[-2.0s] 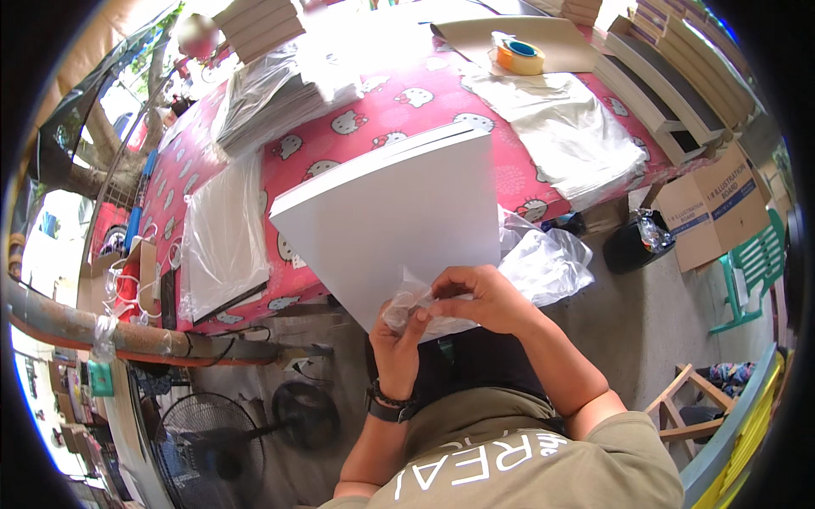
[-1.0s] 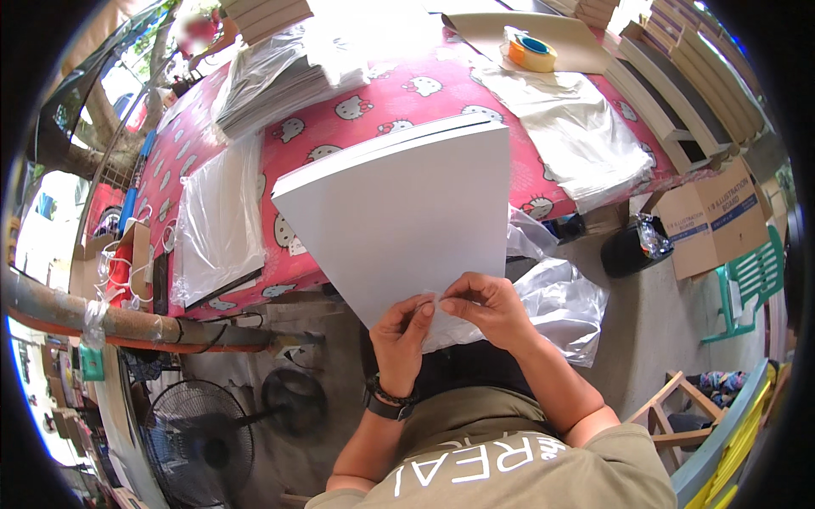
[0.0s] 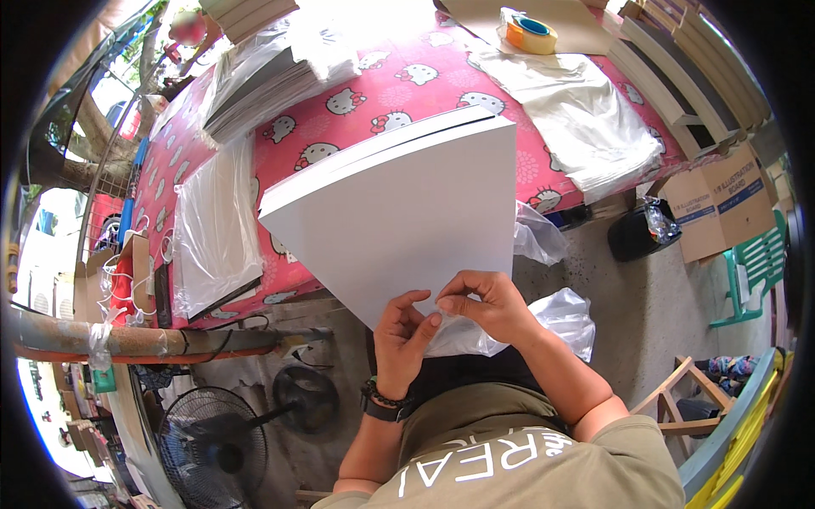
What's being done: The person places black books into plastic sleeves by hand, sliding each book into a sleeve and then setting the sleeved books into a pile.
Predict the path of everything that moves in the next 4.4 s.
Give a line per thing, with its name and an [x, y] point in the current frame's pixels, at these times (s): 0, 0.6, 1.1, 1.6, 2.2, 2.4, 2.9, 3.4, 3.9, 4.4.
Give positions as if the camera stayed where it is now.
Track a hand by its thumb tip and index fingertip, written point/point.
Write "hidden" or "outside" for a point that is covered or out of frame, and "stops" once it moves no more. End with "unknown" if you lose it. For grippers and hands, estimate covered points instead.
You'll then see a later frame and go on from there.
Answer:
clear plastic sleeve: [509, 328] [526, 316] [532, 308] [530, 300] [494, 327] [454, 330] [468, 311] [480, 313] [519, 326] [548, 280]
left hand: [437, 314]/[427, 295] [427, 311]/[433, 318] [442, 320]/[436, 318] [432, 316]/[431, 313] [404, 311]/[409, 309] [356, 308]/[361, 304] [310, 307]/[318, 304] [308, 311]/[316, 310] [417, 313]/[418, 305] [460, 314]/[467, 312]
right hand: [443, 304]/[443, 300] [446, 295]/[450, 299] [446, 310]/[448, 305] [451, 317]/[454, 310] [461, 316]/[458, 300] [478, 340]/[470, 323] [563, 257]/[559, 252] [576, 247]/[572, 242] [554, 251]/[552, 231] [503, 300]/[495, 307]

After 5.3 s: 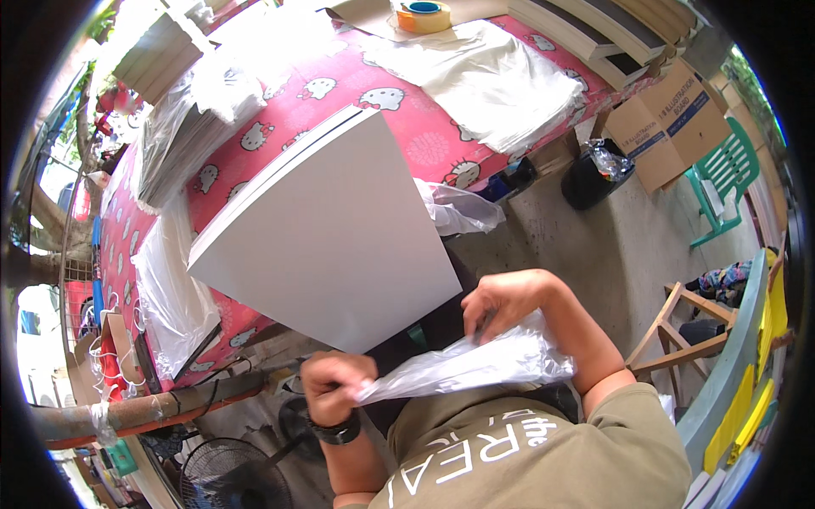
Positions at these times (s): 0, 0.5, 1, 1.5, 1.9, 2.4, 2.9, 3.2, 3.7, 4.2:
clear plastic sleeve: [471, 363] [481, 235] [426, 317] [415, 329] [413, 321] [389, 316] [399, 401] [438, 313] [379, 354] [346, 320]
left hand: [362, 397]/[366, 391] [395, 332]/[371, 294] [403, 311]/[399, 309] [390, 309]/[393, 309] [373, 314]/[390, 307] [374, 344]/[338, 322] [247, 378]/[272, 387] [279, 393]/[326, 377] [248, 385]/[270, 352] [233, 377]/[233, 350]
right hand: [483, 343]/[470, 333] [443, 291]/[430, 289] [428, 289]/[420, 270] [413, 297]/[414, 290] [410, 300]/[412, 297] [420, 314]/[424, 318] [487, 432]/[473, 429] [547, 260]/[519, 269] [515, 346]/[478, 342] [486, 256]/[467, 250]

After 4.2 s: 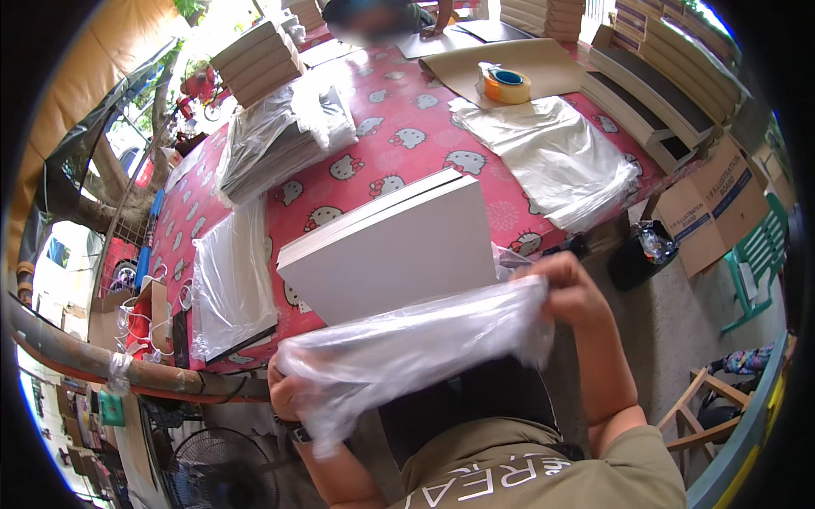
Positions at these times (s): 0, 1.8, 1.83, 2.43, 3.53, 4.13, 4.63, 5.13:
clear plastic sleeve: [414, 346] [407, 282] [407, 283] [473, 447] [376, 187] [142, 298] [225, 288] [225, 292]
black and white board: [401, 270] [407, 285] [408, 285] [473, 441] [375, 187] [139, 311] [226, 292] [223, 297]
left hand: [288, 373]/[293, 350] [361, 371]/[369, 366] [364, 373]/[372, 368] [387, 384]/[384, 382] [298, 384]/[314, 345] [173, 412]/[169, 411] [262, 333]/[255, 319] [240, 344]/[243, 327]
right hand: [540, 314]/[526, 306] [512, 315]/[510, 312] [512, 319]/[509, 316] [510, 330]/[512, 320] [472, 303]/[465, 286] [412, 396]/[410, 397] [464, 360]/[461, 361] [463, 359]/[461, 359]

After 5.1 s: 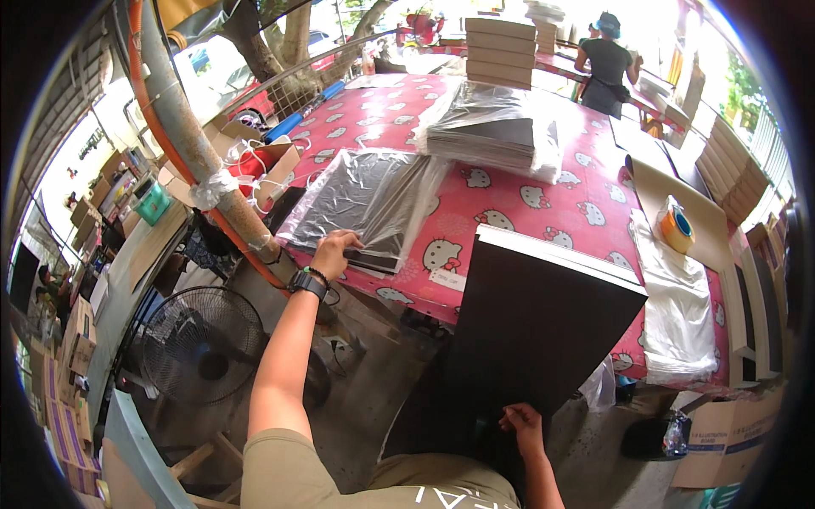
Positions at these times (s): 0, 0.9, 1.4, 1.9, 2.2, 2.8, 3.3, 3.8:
black and white board: [357, 210] [366, 205] [373, 209] stops
clear plastic sleeve: [600, 384] [600, 384] [600, 384] [600, 384] [600, 384] [598, 385] [650, 387] [594, 407]
left hand: [343, 258]/[359, 247] [390, 266]/[391, 262] [396, 269]/[398, 260] [379, 259]/[380, 259] [392, 313]/[388, 317] [443, 349]/[443, 327] [448, 351]/[448, 326] [522, 400]/[530, 399]
right hand: [509, 410]/[506, 410] [502, 417]/[498, 418] [501, 417]/[498, 418] [504, 415]/[501, 415] [602, 397]/[600, 395] [618, 383]/[611, 385] [684, 419]/[683, 416] [517, 426]/[514, 421]

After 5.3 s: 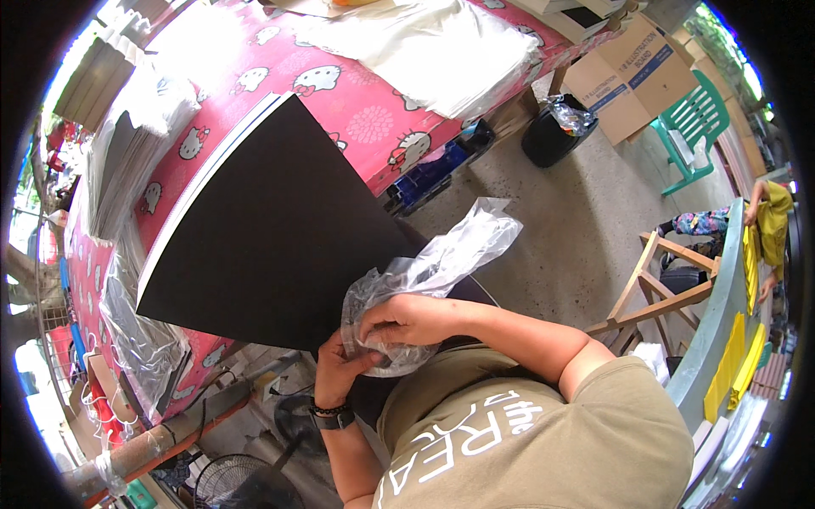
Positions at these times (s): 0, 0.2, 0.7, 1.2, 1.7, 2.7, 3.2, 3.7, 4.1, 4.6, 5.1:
clear plastic sleeve: [427, 274] [439, 253] [387, 304] [413, 317] [459, 265] [431, 262] [422, 258] [402, 301] [444, 294] [450, 297] [355, 391]
left hand: [380, 358]/[367, 328] [391, 365]/[375, 326] [348, 353]/[344, 337] [355, 363]/[351, 349] [397, 334]/[352, 262] [370, 316]/[355, 293] [374, 326]/[370, 311] [364, 369]/[374, 372] [371, 357]/[331, 321] [412, 364]/[384, 326] [256, 393]/[272, 377]
right hand: [376, 343]/[368, 339] [368, 348]/[362, 344] [402, 281]/[389, 236] [438, 241]/[436, 241] [379, 318]/[382, 316] [383, 315]/[384, 304] [379, 306]/[378, 300] [405, 272]/[399, 284] [350, 355]/[351, 350] [358, 344]/[359, 338] [430, 401]/[418, 398]

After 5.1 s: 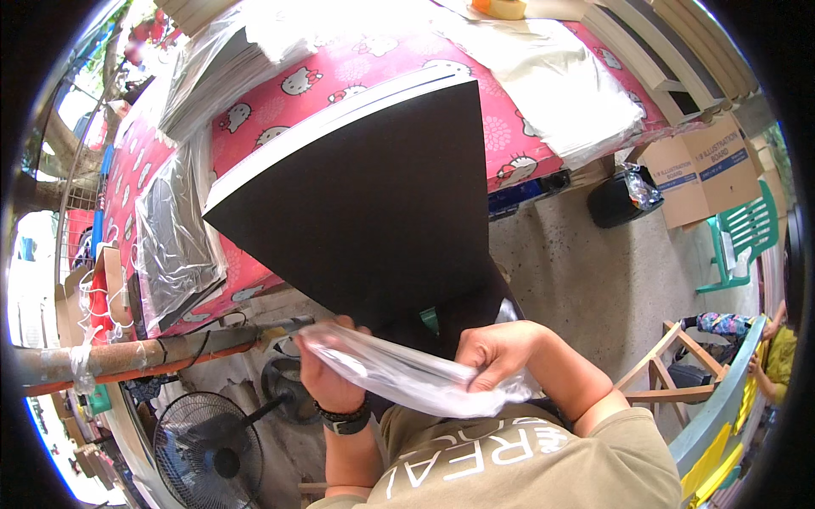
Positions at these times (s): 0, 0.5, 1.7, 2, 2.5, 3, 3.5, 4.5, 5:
clear plastic sleeve: [414, 373] [485, 311] [445, 339] [381, 228] [376, 212] [386, 224] [452, 370] [360, 207] [313, 173]
black and white board: [369, 204] [369, 204] [369, 204] [369, 204] [361, 169] [390, 289] [453, 370] [360, 214] [310, 178]
left hand: [294, 345]/[323, 334] [374, 333]/[401, 301] [280, 361]/[279, 316] [241, 276]/[208, 251] [220, 262]/[202, 219] [234, 310]/[248, 284] [349, 338]/[355, 351] [362, 322]/[346, 311] [315, 358]/[329, 310]
right hand: [475, 402]/[458, 398] [540, 251]/[505, 248] [583, 305]/[565, 283] [507, 159]/[498, 119] [510, 142]/[494, 91] [543, 188]/[518, 166] [499, 279]/[495, 280] [476, 286]/[474, 277] [414, 283]/[413, 272]

